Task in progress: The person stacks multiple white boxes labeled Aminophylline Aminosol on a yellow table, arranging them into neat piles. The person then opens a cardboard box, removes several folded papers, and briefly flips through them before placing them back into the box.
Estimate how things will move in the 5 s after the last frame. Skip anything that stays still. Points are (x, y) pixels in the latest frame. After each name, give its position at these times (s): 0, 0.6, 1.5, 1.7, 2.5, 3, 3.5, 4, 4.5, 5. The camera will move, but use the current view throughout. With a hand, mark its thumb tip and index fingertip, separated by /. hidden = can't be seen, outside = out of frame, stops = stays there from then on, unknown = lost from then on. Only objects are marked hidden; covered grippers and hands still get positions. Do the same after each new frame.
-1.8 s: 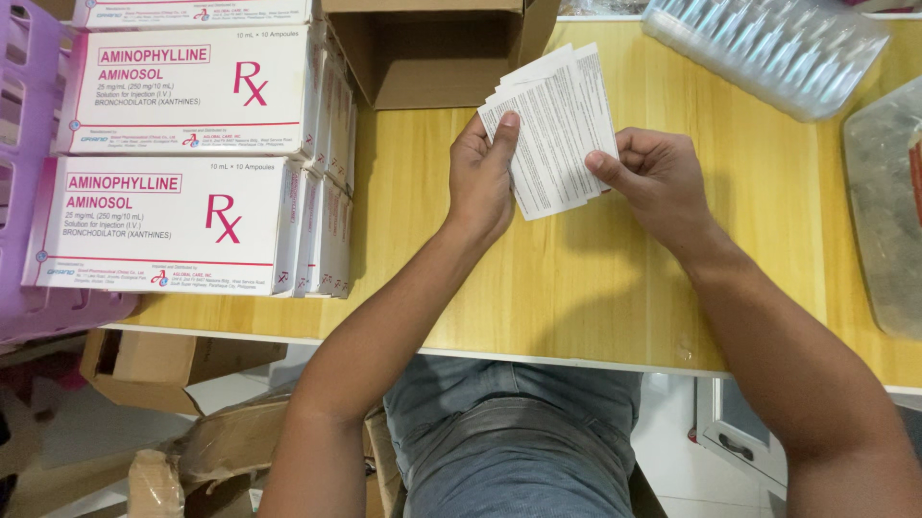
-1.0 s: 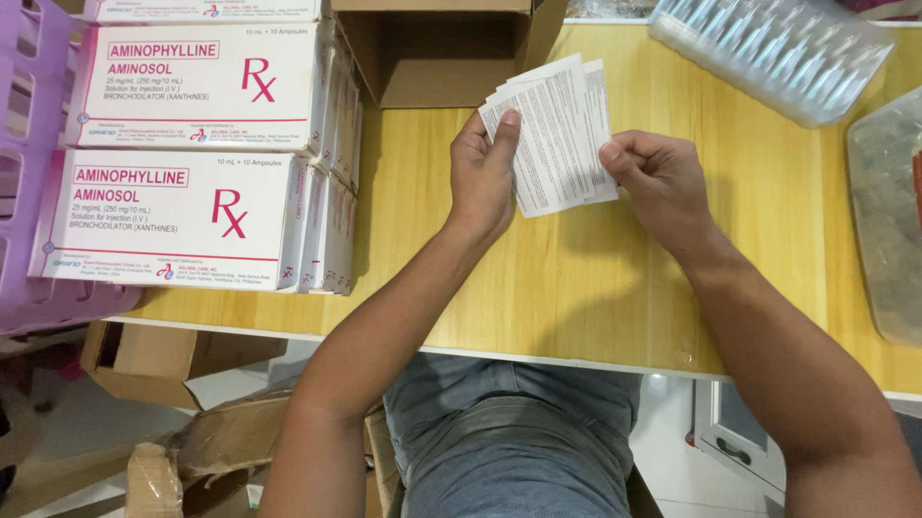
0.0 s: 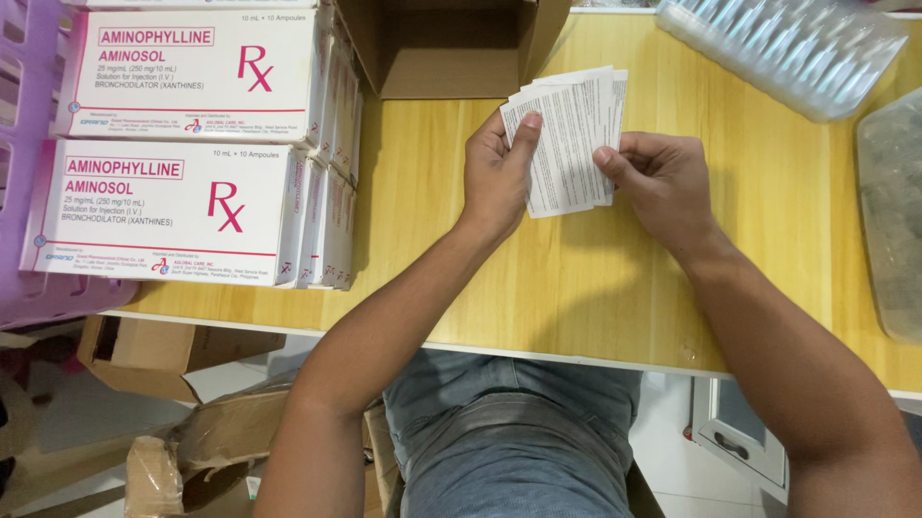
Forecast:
bunch of folded paper leaflets: (566, 141) (569, 141) (577, 132) (576, 128) (591, 101) (601, 95) (573, 98) (575, 95) (569, 112) (588, 109)
left hand: (534, 116)/(549, 110) (533, 117)/(552, 107) (575, 149)/(576, 134) (572, 143)/(570, 127) (578, 157)/(570, 128) (563, 145)/(563, 130) (542, 123)/(563, 106) (537, 119)/(563, 109) (552, 136)/(549, 116) (556, 134)/(565, 112)
right hand: (601, 153)/(593, 155) (605, 150)/(595, 154) (607, 155)/(604, 157) (589, 174)/(586, 151) (601, 159)/(604, 139) (626, 136)/(619, 118) (625, 140)/(620, 126) (626, 134)/(626, 129) (615, 151)/(617, 137) (622, 146)/(624, 107)

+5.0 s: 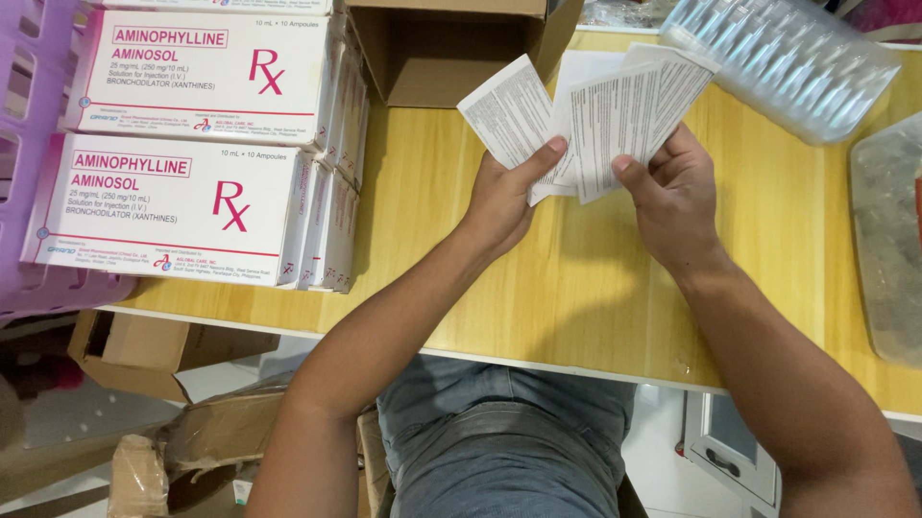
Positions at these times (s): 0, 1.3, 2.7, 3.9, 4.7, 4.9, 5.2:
bunch of folded paper leaflets: (588, 119) (590, 108) (603, 105) (593, 112) (590, 108) (583, 114) (579, 113)
left hand: (556, 143)/(565, 123) (569, 162)/(581, 139) (564, 166)/(576, 142) (560, 154)/(576, 140) (557, 153)/(572, 142) (557, 151)/(573, 139) (574, 170)/(578, 148)
right hand: (620, 155)/(622, 119) (647, 133)/(642, 136) (641, 146)/(649, 130) (635, 145)/(631, 133) (644, 139)/(646, 127) (632, 144)/(631, 134) (623, 148)/(618, 143)

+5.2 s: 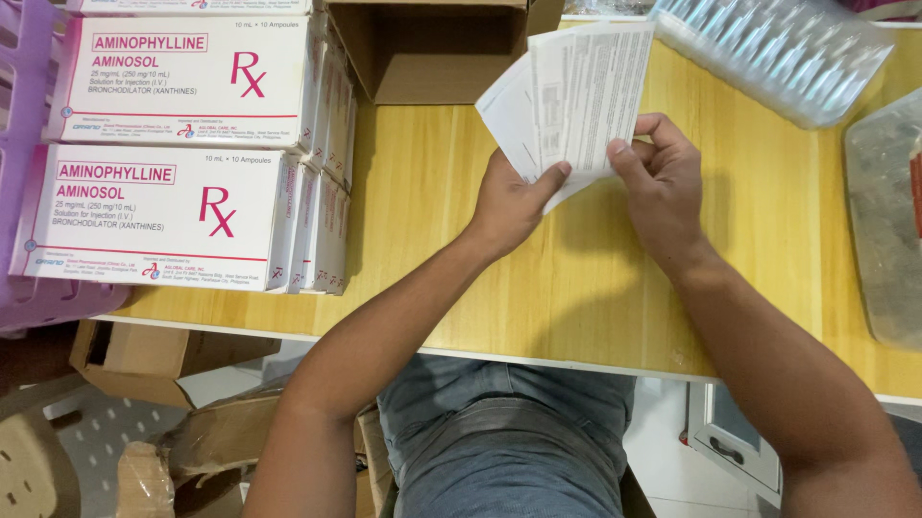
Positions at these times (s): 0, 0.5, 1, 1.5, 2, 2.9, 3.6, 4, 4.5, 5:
bunch of folded paper leaflets: (571, 105) (579, 113) (586, 117) (571, 128) (585, 122) (593, 119) (452, 138) (424, 83) (435, 88) (422, 93)
left hand: (566, 164)/(570, 141) (560, 145)/(574, 136) (566, 157)/(580, 148) (532, 134)/(566, 138) (559, 147)/(575, 139) (571, 154)/(590, 148) (467, 202)/(381, 146) (435, 199)/(404, 122) (439, 175)/(421, 120) (468, 154)/(443, 93)
right hand: (616, 140)/(611, 136) (620, 138)/(613, 136) (627, 134)/(618, 131) (616, 139)/(609, 142) (626, 134)/(617, 138) (632, 134)/(623, 141) (495, 177)/(493, 151) (440, 112)/(442, 101) (479, 123)/(474, 121) (479, 101)/(523, 34)

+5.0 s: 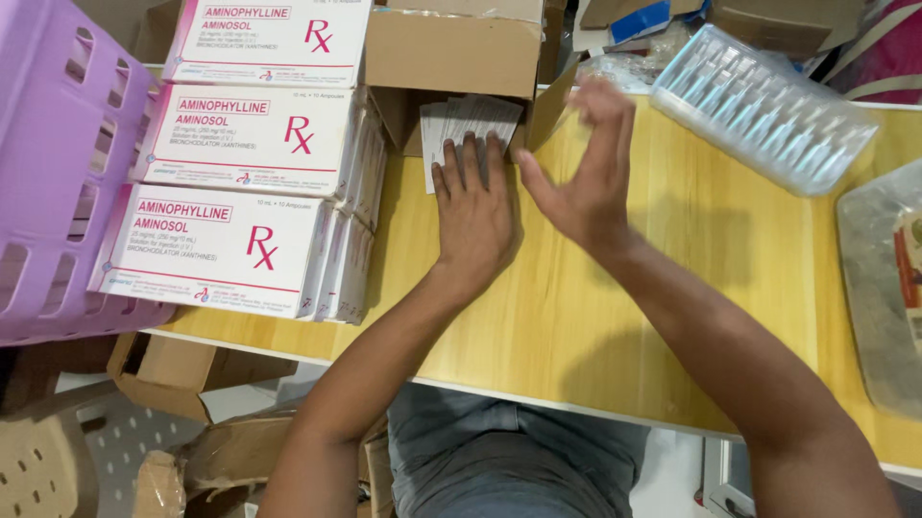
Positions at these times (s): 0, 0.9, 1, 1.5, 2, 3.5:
clear plastic ampoule trays: (764, 109) (764, 109) (764, 109) (764, 109) (776, 110) (742, 139)
left hand: (504, 194)/(487, 138) (517, 193)/(491, 135) (526, 209)/(498, 146) (563, 328)/(562, 272) (630, 240)/(627, 169) (665, 182)/(623, 123)
right hand: (523, 151)/(570, 98) (524, 85)/(496, 31) (516, 145)/(514, 57) (571, 333)/(588, 282) (713, 149)/(723, 133) (798, 182)/(799, 200)

